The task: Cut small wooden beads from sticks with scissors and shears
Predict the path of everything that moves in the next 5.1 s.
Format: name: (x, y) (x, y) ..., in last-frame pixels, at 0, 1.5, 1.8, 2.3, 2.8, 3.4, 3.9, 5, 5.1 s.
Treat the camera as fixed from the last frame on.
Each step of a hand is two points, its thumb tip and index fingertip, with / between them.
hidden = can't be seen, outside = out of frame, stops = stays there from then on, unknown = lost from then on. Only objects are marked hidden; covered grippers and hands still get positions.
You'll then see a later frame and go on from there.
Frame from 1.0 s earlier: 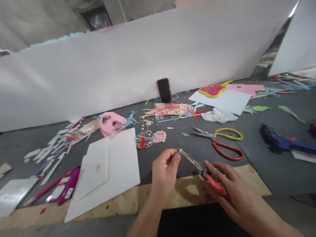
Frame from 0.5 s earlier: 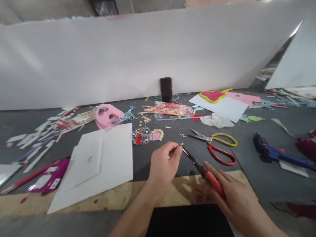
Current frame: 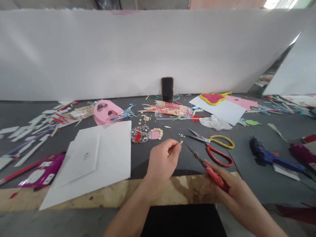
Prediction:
red-handled shears: (207, 169) (203, 169) (202, 171) (198, 168) (195, 165) (192, 167) (193, 171) (192, 159) (191, 159)
short wooden stick: (181, 143) (180, 145) (178, 144) (177, 144) (174, 146) (175, 147) (177, 148) hidden hidden
left hand: (180, 145)/(181, 150) (181, 149)/(183, 155) (180, 150)/(181, 159) (178, 149)/(180, 155) (176, 148)/(178, 155) (173, 149)/(177, 154) (175, 150)/(178, 157) (162, 153)/(159, 147) (153, 152)/(150, 147)
right hand: (209, 177)/(202, 162) (204, 183)/(197, 163) (203, 183)/(196, 165) (199, 181)/(194, 170) (197, 177)/(192, 166) (198, 179)/(190, 157) (197, 184)/(193, 159) (196, 169)/(197, 156) (195, 169)/(196, 156)

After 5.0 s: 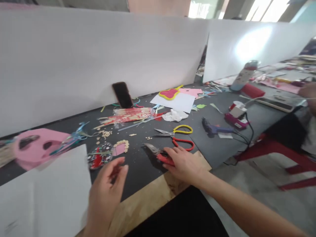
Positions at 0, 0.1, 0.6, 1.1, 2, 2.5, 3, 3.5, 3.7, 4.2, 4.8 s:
red-handled shears: (160, 155) (160, 155) (169, 150) (173, 146) (180, 138) (178, 140) (178, 139) (177, 140) (173, 143) (162, 163) (155, 170)
short wooden stick: (132, 135) (132, 135) (132, 135) (132, 135) (132, 135) (132, 134) (132, 134) (132, 133) (144, 140) (136, 149) (130, 155)
left hand: (127, 165)/(123, 160) (116, 169)/(113, 164) (84, 175)/(89, 174) (98, 164)/(100, 159) (141, 140)/(144, 140) (131, 135)/(136, 132) (133, 133)/(135, 134) (130, 132)/(132, 131) (142, 143)/(143, 141) (136, 152)/(136, 152) (127, 158)/(129, 157)
right hand: (165, 163)/(164, 151) (165, 164)/(164, 151) (171, 157)/(172, 146) unknown

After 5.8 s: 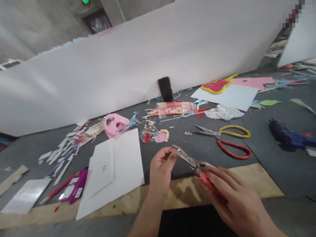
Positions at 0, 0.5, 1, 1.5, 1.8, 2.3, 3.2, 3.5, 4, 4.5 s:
red-handled shears: (199, 172) (200, 173) (201, 171) (200, 160) (198, 160) (198, 167) (207, 160) (212, 160) (217, 160) (215, 163)
short wooden stick: (177, 151) (178, 152) (181, 151) (181, 143) (181, 144) (181, 147) (178, 148) (181, 153) (182, 151) (183, 147)
left hand: (177, 152)/(177, 152) (180, 154)/(180, 153) (182, 151)/(183, 152) (181, 145)/(181, 145) (177, 147)/(180, 146) (178, 149)/(182, 149) (179, 150)/(179, 151) (181, 156)/(184, 152) (190, 158)/(191, 153) (182, 148)/(183, 151)
right hand: (212, 185)/(202, 176) (211, 186)/(202, 177) (207, 181)/(205, 158) (204, 169)/(200, 156) (204, 170)/(198, 155) (202, 180)/(201, 155) (214, 167)/(205, 161) (217, 168)/(215, 172) (219, 172)/(212, 164) (222, 174)/(210, 162)

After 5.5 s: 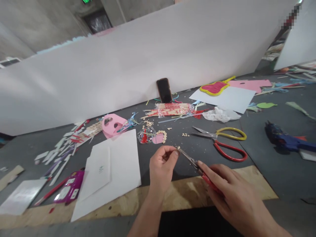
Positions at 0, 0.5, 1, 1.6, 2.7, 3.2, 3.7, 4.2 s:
red-handled shears: (202, 172) (201, 173) (203, 172) (202, 173) hidden hidden (205, 155) (200, 166)
left hand: (177, 150)/(178, 151) (179, 151)/(178, 152) (179, 150)/(181, 151) (181, 149)/(182, 152) (235, 167)/(222, 144) (220, 155)/(220, 147) (190, 154)/(189, 154) (178, 150)/(181, 153)

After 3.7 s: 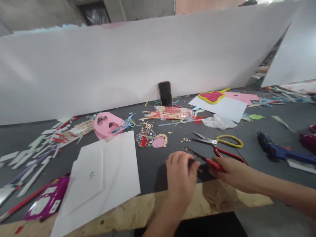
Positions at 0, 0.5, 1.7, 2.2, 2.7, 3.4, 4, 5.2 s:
red-handled shears: (207, 161) (206, 173) (203, 169) (201, 165) (193, 160) (194, 161) (230, 162) (232, 169)
short wooden stick: hidden (182, 153) (185, 149) (186, 144) (177, 139) (204, 145) hidden hidden
left hand: (196, 160)/(195, 160) (185, 156)/(186, 158) unknown
right hand: (210, 167)/(213, 168) (214, 176)/(205, 161) (202, 163)/(207, 177) (203, 163)/(203, 174) (206, 175)/(198, 173) (220, 178)/(206, 171) (249, 184)/(237, 177) (255, 189)/(237, 180)

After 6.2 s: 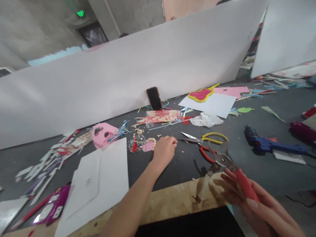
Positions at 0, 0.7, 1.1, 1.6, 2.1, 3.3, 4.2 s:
red-handled shears: (223, 166) (222, 161) (201, 158) (181, 180) (179, 184) (202, 184) (208, 173)
short wooden stick: hidden hidden (174, 148) (159, 156) (158, 160) (174, 161) hidden
left hand: (175, 144)/(177, 144) (186, 140)/(188, 143) (175, 148)/(176, 147) (159, 156)/(159, 155) (160, 160)/(153, 152) (172, 160)/(175, 164) (161, 165)/(166, 161)
right hand: (246, 192)/(234, 176) (243, 185)/(230, 169) (212, 183)/(204, 166) (190, 195)/(180, 187) (191, 201)/(181, 196) (204, 198)/(195, 178) (201, 187)/(204, 186)

